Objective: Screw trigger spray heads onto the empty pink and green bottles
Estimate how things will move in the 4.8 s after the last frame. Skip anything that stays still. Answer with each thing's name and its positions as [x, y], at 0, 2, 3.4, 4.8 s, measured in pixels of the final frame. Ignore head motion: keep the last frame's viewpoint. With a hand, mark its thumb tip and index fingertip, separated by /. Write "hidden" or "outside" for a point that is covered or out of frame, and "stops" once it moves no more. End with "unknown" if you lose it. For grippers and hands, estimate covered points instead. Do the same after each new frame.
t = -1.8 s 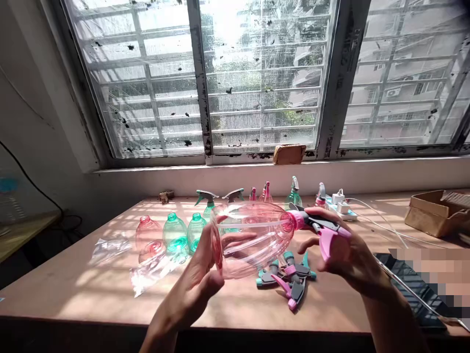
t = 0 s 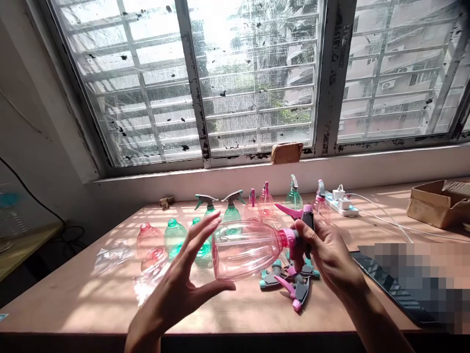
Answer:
translucent pink bottle: [247, 249] [117, 248] stops
pink and grey spray head: [301, 227] [316, 258] stops
translucent pink bottle: [320, 210] [320, 210] [251, 253] hidden
pink and grey spray head: [320, 188] [322, 190] [321, 227] [336, 209]
left hand: [230, 281]/[216, 224] [128, 240]/[69, 244] [204, 256]/[241, 230] unknown
right hand: [294, 221]/[294, 239] [313, 189]/[319, 185] [311, 232]/[302, 237] [329, 213]/[327, 210]

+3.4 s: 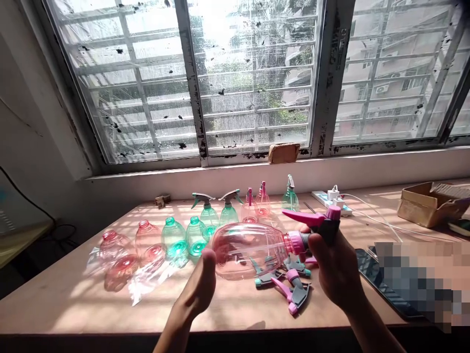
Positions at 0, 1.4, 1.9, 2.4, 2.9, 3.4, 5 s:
translucent pink bottle: [248, 251] hidden [142, 253] stops
pink and grey spray head: [317, 226] [332, 208] [311, 242] [318, 244] [324, 247] hidden hidden
translucent pink bottle: [263, 206] [263, 206] [263, 206] [263, 206] [276, 204] [272, 242] [203, 286]
pink and grey spray head: [263, 187] [263, 187] [263, 187] [263, 187] [290, 182] [311, 226] [339, 256]
right hand: [307, 231]/[299, 236] [324, 212]/[322, 210] [322, 252]/[307, 248] [261, 193]/[259, 183] [285, 180]/[289, 182] [299, 210]/[299, 222] [341, 261]/[325, 261]

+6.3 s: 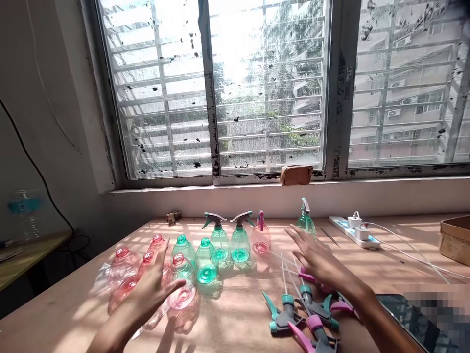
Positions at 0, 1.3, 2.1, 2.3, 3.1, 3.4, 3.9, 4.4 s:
translucent pink bottle: [261, 240] [277, 304] [270, 281] [260, 334] outside outside [213, 285] [209, 286]
pink and grey spray head: [261, 219] [317, 271] [318, 262] [314, 302] [316, 318] [311, 291] [318, 276] hidden
left hand: [184, 273]/[170, 239] [289, 341]/[264, 277] [276, 307]/[271, 259] outside/[260, 294] [203, 293]/[252, 293] outside/[253, 283] [219, 284]/[209, 249] [207, 286]/[216, 253]
right hand: [297, 252]/[284, 232] [308, 252]/[304, 262] [309, 254]/[304, 256] [307, 311]/[299, 304] [332, 327]/[313, 324] [320, 292]/[306, 287] [322, 266]/[312, 261] [256, 234]/[253, 219]

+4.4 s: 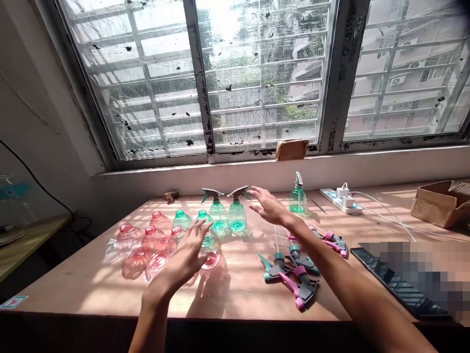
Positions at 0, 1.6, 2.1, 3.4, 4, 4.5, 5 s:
translucent green bottle: [236, 217] [266, 257] [270, 243] [81, 231] [92, 243] [109, 261] [109, 261]
teal and grey spray head: [238, 193] [310, 233] [333, 222] hidden [308, 238] [308, 238] hidden
translucent green bottle: [297, 200] [297, 200] [297, 200] [297, 200] [297, 200] [285, 198] [287, 266]
teal and grey spray head: [298, 178] [298, 178] [298, 178] [298, 178] [300, 178] [295, 168] [332, 215]
left hand: [208, 251]/[214, 225] [273, 285]/[251, 237] [259, 298]/[234, 212] [107, 234]/[77, 237] unknown
right hand: [251, 206]/[247, 193] [301, 219]/[305, 236] [324, 216]/[317, 235] unknown

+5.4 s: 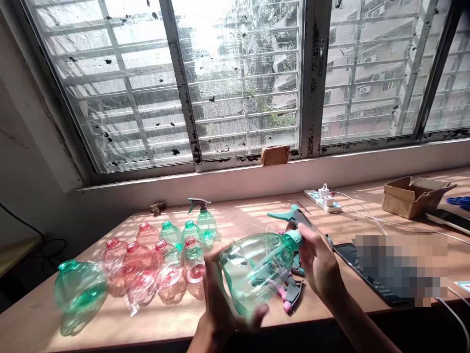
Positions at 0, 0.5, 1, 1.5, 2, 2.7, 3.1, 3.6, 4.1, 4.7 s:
translucent green bottle: [255, 272] [255, 245] [216, 242] [154, 235] [75, 227] [227, 242] stops
teal and grey spray head: [294, 222] [317, 207] [338, 209] [295, 237] [289, 240] hidden hidden hidden hidden hidden
translucent green bottle: [206, 226] [206, 226] [206, 226] [206, 226] [206, 226] [206, 226] [206, 226] [283, 251] [266, 265] [250, 263]
teal and grey spray head: [199, 204] [199, 204] [199, 204] [199, 204] [199, 204] [199, 204] [202, 202] [327, 214] [300, 223] [317, 239]
left hand: [261, 306]/[230, 240] [226, 329]/[217, 228] [205, 266]/[196, 226] unknown
right hand: [298, 223]/[294, 228] [309, 222]/[300, 220] [318, 224]/[312, 215] [301, 233]/[289, 230] [301, 246]/[280, 239] [214, 196]/[216, 187] [191, 201]/[194, 197] [319, 203]/[321, 214] [293, 214]/[299, 229] [316, 238]/[301, 237]

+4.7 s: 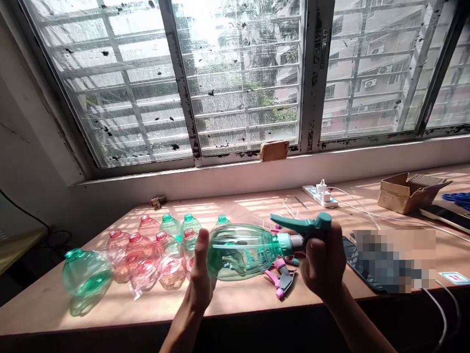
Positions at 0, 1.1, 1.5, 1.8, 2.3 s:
translucent green bottle: [241, 252] [193, 221] [219, 181] [227, 198] [241, 207]
teal and grey spray head: [305, 230] [322, 213] [304, 227] [307, 226] [300, 223]
left hand: [204, 239]/[229, 230] [188, 232]/[176, 220] [222, 182]/[214, 175] [230, 194]/[226, 191] unknown
right hand: [305, 230]/[292, 230] [307, 215]/[303, 209] [299, 229]/[300, 230] [301, 228]/[299, 227] [300, 223]/[288, 216]

